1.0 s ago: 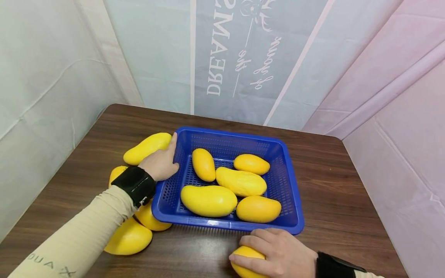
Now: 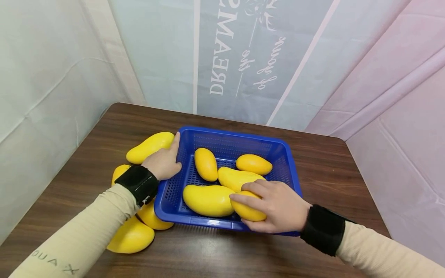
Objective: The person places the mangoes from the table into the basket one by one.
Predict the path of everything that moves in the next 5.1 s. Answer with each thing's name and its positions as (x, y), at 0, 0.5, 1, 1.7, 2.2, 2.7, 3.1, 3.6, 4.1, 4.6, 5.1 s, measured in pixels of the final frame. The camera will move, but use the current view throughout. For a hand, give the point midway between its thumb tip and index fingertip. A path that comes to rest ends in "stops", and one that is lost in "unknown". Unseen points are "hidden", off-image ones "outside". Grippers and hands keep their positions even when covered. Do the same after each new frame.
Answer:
small orange-yellow mango: (250, 206) (243, 188) (233, 167) (224, 154) (221, 152) (223, 154) (223, 155) (223, 156) (224, 157) (224, 158) (222, 159)
right hand: (240, 212) (235, 193) (226, 172) (217, 155) (213, 153) (215, 155) (215, 156) (216, 157) (218, 158) (221, 159) (223, 158)

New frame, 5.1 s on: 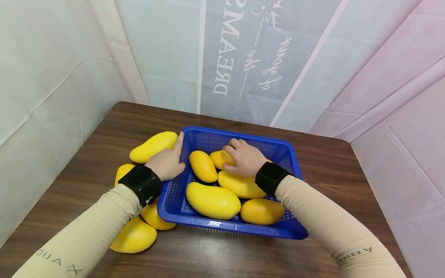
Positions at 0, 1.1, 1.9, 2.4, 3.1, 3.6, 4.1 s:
right hand: (227, 159) (260, 149) (285, 151) (295, 159) (302, 166) stops

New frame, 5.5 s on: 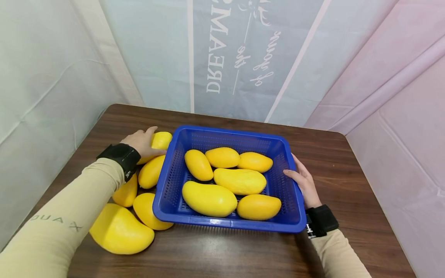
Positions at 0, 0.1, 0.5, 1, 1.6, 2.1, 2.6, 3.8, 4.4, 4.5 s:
long yellow mango: (152, 145) (152, 145) (152, 145) (149, 140) (153, 132) (160, 127) (174, 128) (213, 144) (215, 153) (214, 154)
left hand: (161, 139) (160, 139) (159, 140) (156, 135) (163, 123) (170, 119) (186, 121) (225, 140) (228, 149) (228, 150)

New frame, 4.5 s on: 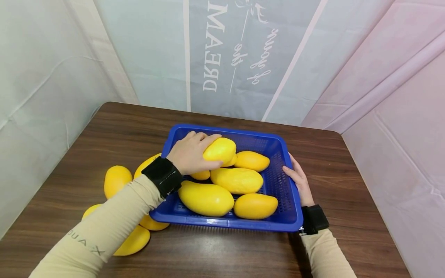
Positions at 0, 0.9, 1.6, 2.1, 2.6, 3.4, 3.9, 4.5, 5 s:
long yellow mango: (211, 153) (213, 162) (214, 163) (215, 167) (215, 167) (213, 167) (212, 169) stops
left hand: (224, 149) (228, 160) (230, 162) (231, 166) (232, 167) (234, 165) (231, 157) (211, 139) (175, 131)

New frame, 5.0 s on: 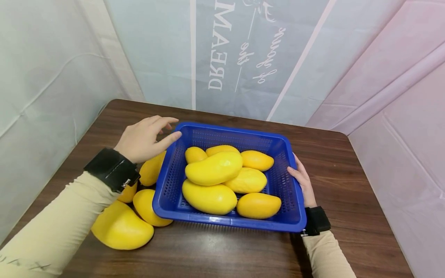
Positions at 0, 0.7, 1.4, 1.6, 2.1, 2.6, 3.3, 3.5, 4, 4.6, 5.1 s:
small orange-yellow mango: (152, 169) (152, 169) (151, 170) (152, 169) (151, 170) (152, 171) hidden hidden hidden hidden (152, 154)
left hand: (181, 129) (167, 149) (171, 157) (172, 160) (173, 163) (175, 163) (174, 163) (173, 162) (173, 164) (171, 161) (166, 152)

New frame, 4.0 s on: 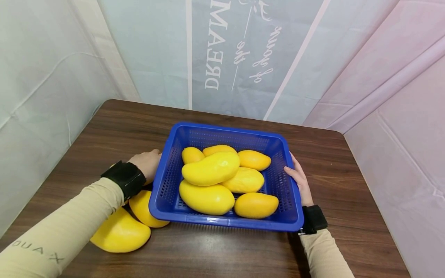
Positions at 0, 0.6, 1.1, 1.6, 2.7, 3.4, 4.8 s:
small orange-yellow mango: hidden hidden (148, 154) (145, 143) (176, 136) (193, 144) (195, 150)
left hand: (169, 164) (168, 161) (162, 153) (159, 139) (187, 135) (205, 142) (207, 145)

